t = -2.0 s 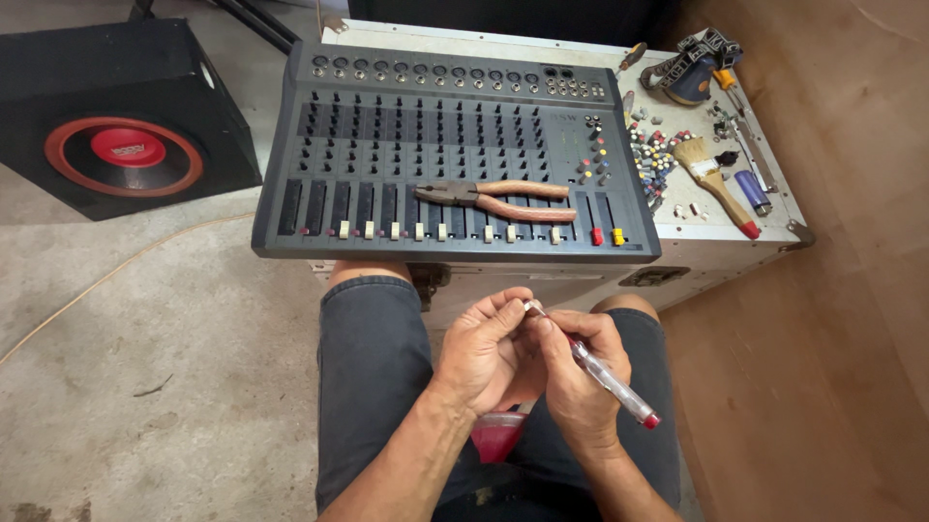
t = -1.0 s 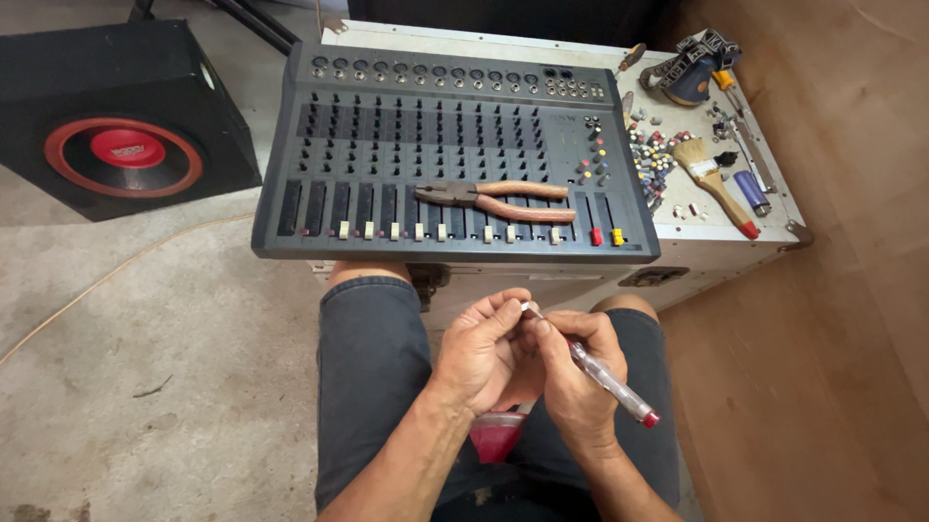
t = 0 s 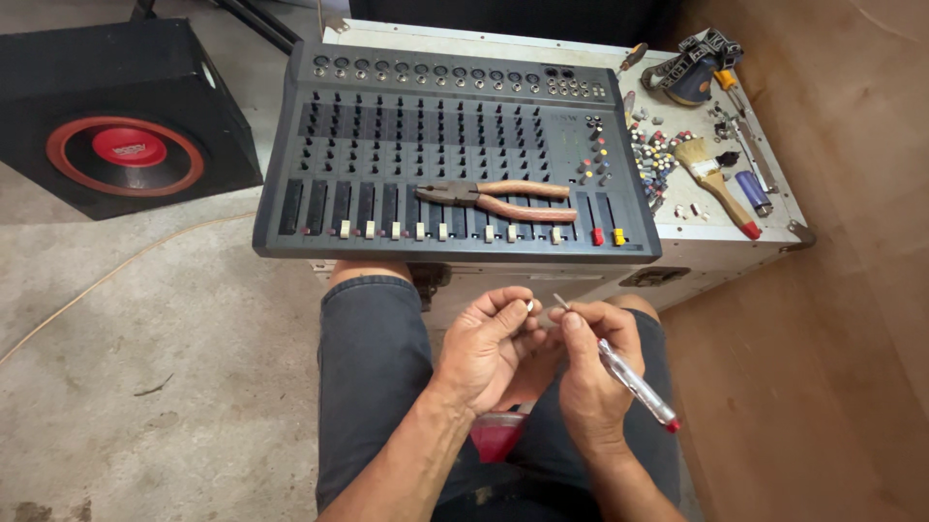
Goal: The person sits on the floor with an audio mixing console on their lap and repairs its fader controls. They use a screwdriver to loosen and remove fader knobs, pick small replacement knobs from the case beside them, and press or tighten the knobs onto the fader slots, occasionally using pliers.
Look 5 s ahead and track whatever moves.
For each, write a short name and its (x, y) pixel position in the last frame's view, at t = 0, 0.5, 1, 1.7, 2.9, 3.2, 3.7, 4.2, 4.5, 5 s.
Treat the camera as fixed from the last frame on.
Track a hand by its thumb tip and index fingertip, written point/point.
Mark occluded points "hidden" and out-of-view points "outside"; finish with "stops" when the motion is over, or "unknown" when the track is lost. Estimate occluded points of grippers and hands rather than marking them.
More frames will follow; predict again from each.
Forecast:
clear screwdriver with red cap: (624, 370) (600, 366) (611, 353) (562, 373) (560, 383) (561, 385) (568, 379) (620, 370) (603, 365) (604, 352)
small white fader knob: (530, 304) (534, 310) (533, 323) (522, 312) (525, 318) (527, 317) (525, 313) (515, 305) stops
left hand: (516, 306)/(523, 295) (519, 311)/(520, 299) (525, 324)/(525, 318) (511, 311)/(512, 299) (516, 316)/(522, 309) (518, 318)/(532, 320) (510, 312)/(523, 313) (501, 301)/(515, 307) (500, 299)/(516, 301) (499, 299)/(513, 299)
right hand: (571, 320)/(574, 311) (548, 322)/(555, 310) (548, 322)/(547, 321) (522, 332)/(528, 308) (525, 328)/(535, 312) (527, 329)/(536, 313) (526, 332)/(536, 311) (564, 323)/(573, 323) (549, 322)/(563, 317) (570, 322)/(562, 308)

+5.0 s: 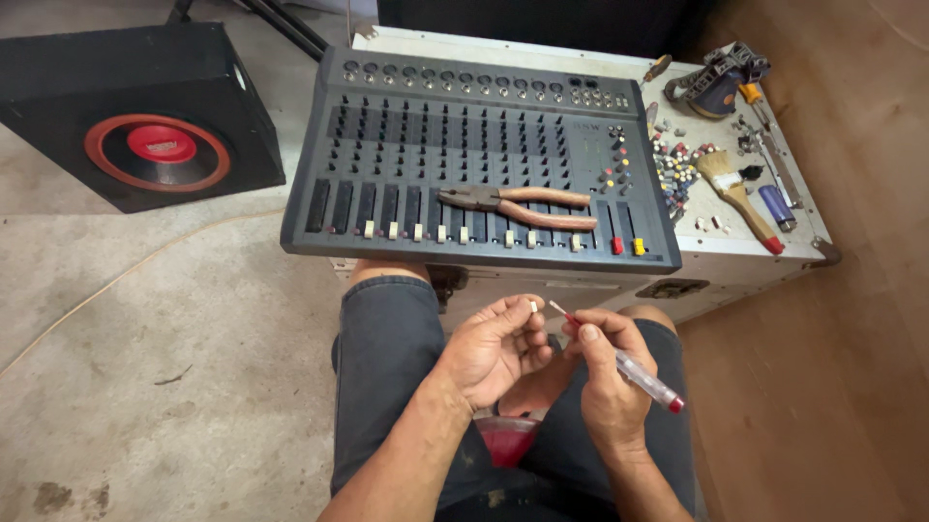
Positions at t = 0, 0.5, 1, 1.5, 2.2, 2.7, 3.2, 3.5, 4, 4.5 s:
clear screwdriver with red cap: (624, 362) (617, 358) (612, 350) (603, 354) (720, 328) (751, 308) (764, 309) (775, 305) (765, 280) (545, 234)
small white fader knob: (533, 306) (533, 298) (518, 286) (522, 292) (700, 259) hidden hidden hidden hidden (736, 154)
left hand: (520, 306)/(534, 306) (519, 300)/(533, 296) (505, 290)/(515, 286) (507, 298)/(515, 290) (667, 267)/(666, 267) (724, 217)/(721, 214) (737, 217)/(734, 221) (744, 205)/(738, 207) (747, 226)/(733, 241) (511, 201)/(537, 209)
right hand: (590, 331)/(582, 317) (583, 328)/(578, 316) (578, 322)/(580, 313) (572, 326)/(573, 313) (719, 310)/(712, 295) (755, 291)/(748, 282) (766, 293)/(759, 289) (777, 289)/(770, 286) (750, 261)/(779, 252) (558, 242)/(553, 199)

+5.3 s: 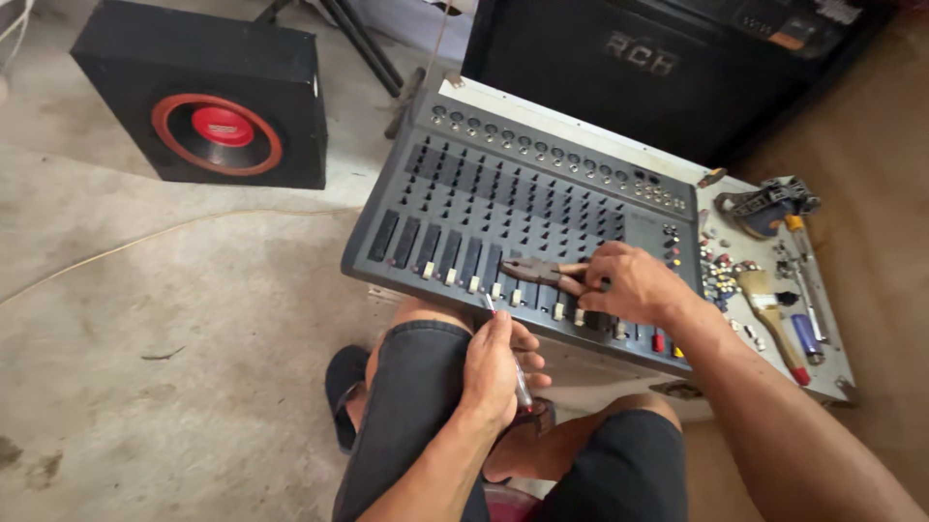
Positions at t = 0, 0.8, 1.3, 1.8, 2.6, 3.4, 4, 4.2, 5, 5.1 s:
clear screwdriver with red cap: (511, 362) (495, 351) (494, 349) (491, 353) (471, 338) (477, 346) (475, 344) (479, 345) (491, 356) (492, 357)
pliers with orange-brown handles: (572, 280) (558, 245) (526, 246) (517, 245) (564, 272) (577, 320) (567, 303) (566, 288) (541, 286) (544, 286)
left hand: (501, 315)/(523, 335) (494, 314)/(502, 302) (492, 318)/(484, 294) (487, 318)/(483, 295) (464, 297)/(481, 295) (490, 305)/(499, 316) (488, 302)/(496, 313) (495, 306)/(500, 315) (508, 314)/(516, 312) (512, 317)/(519, 315)
right hand: (582, 304)/(599, 291) (578, 254)/(544, 255) (530, 254)/(510, 253) (518, 266)/(530, 250) (585, 284)/(568, 272) (604, 344)/(592, 329) (589, 334)/(561, 305) (578, 323)/(557, 291) (560, 324)/(546, 290) (561, 327)/(550, 293)

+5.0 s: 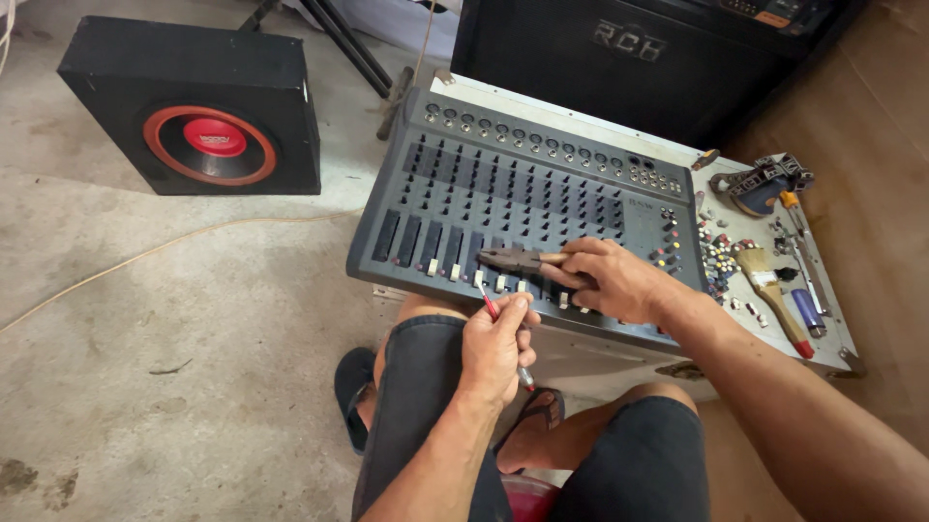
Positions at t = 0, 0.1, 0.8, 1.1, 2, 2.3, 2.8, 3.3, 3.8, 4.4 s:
clear screwdriver with red cap: (507, 339) (508, 341) (515, 347) (530, 368) (553, 406) (565, 399) (571, 397) stops
left hand: (522, 296)/(529, 295) (526, 299)/(532, 297) (528, 303)/(533, 300) (544, 329)/(552, 326) (520, 328)/(525, 314) (513, 326)/(517, 313) (516, 329)/(524, 316) (518, 324)/(529, 316) (518, 323)/(532, 320) (524, 325)/(536, 320)
right hand: (574, 303)/(558, 271) (575, 307)/(562, 274) (578, 299)/(584, 277) (552, 398)/(565, 388) (562, 418)/(550, 414) (578, 419)/(563, 418) (577, 417)/(565, 414) (576, 414)/(573, 410) (577, 413)/(573, 409) (584, 411)/(570, 412)

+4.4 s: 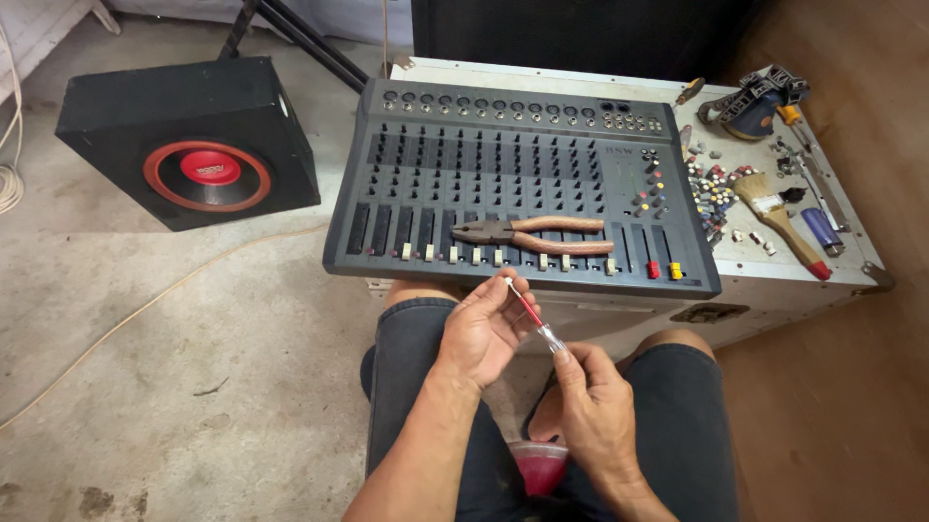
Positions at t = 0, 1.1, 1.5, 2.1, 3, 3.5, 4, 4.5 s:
clear screwdriver with red cap: (553, 341) (562, 341) (562, 345) (563, 342) (646, 369) (656, 372) (660, 392) (642, 393)
small white fader knob: (508, 281) (509, 283) (512, 290) (511, 286) (567, 321) (571, 329) (549, 313) (562, 327)
left hand: (496, 281)/(509, 274) (499, 284)/(508, 287) (500, 285)/(510, 293) (501, 285)/(510, 288) (550, 315)/(560, 319) (559, 327)/(569, 330) (541, 312)/(552, 318) (550, 320)/(563, 332)
right hand: (560, 354)/(549, 358) (566, 354)/(565, 354) (562, 358)/(566, 352) (570, 354)/(572, 350) (617, 345)/(611, 341) (610, 346)/(603, 344) (604, 358)/(612, 348) (590, 360)/(594, 350)

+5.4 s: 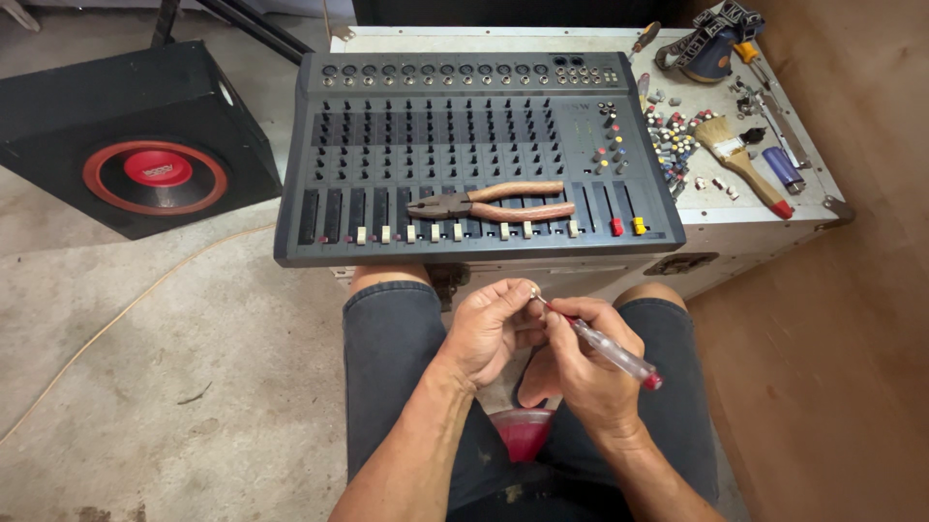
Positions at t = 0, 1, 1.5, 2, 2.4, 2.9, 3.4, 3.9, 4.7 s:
clear screwdriver with red cap: (604, 345) (625, 336) (615, 339) (622, 341) (620, 337) (632, 311) (751, 314) (787, 276) (776, 262)
small white fader knob: (533, 290) (535, 292) (537, 291) (534, 290) (537, 290) (550, 289) (685, 252) hidden hidden
left hand: (519, 285)/(530, 296) (523, 294)/(534, 282) (525, 294)/(536, 283) (523, 293)/(532, 282) (525, 294)/(534, 282) (532, 290)/(541, 281) (685, 254)/(683, 247) (739, 193)/(737, 191) (731, 170)/(721, 170)
right hand: (552, 316)/(555, 306) (569, 314)/(571, 304) (563, 319)/(567, 308) (567, 316)/(572, 307) (565, 313)/(570, 303) (596, 298)/(591, 290) (739, 283)/(722, 268) (787, 250)/(774, 250) (772, 239)/(760, 241)

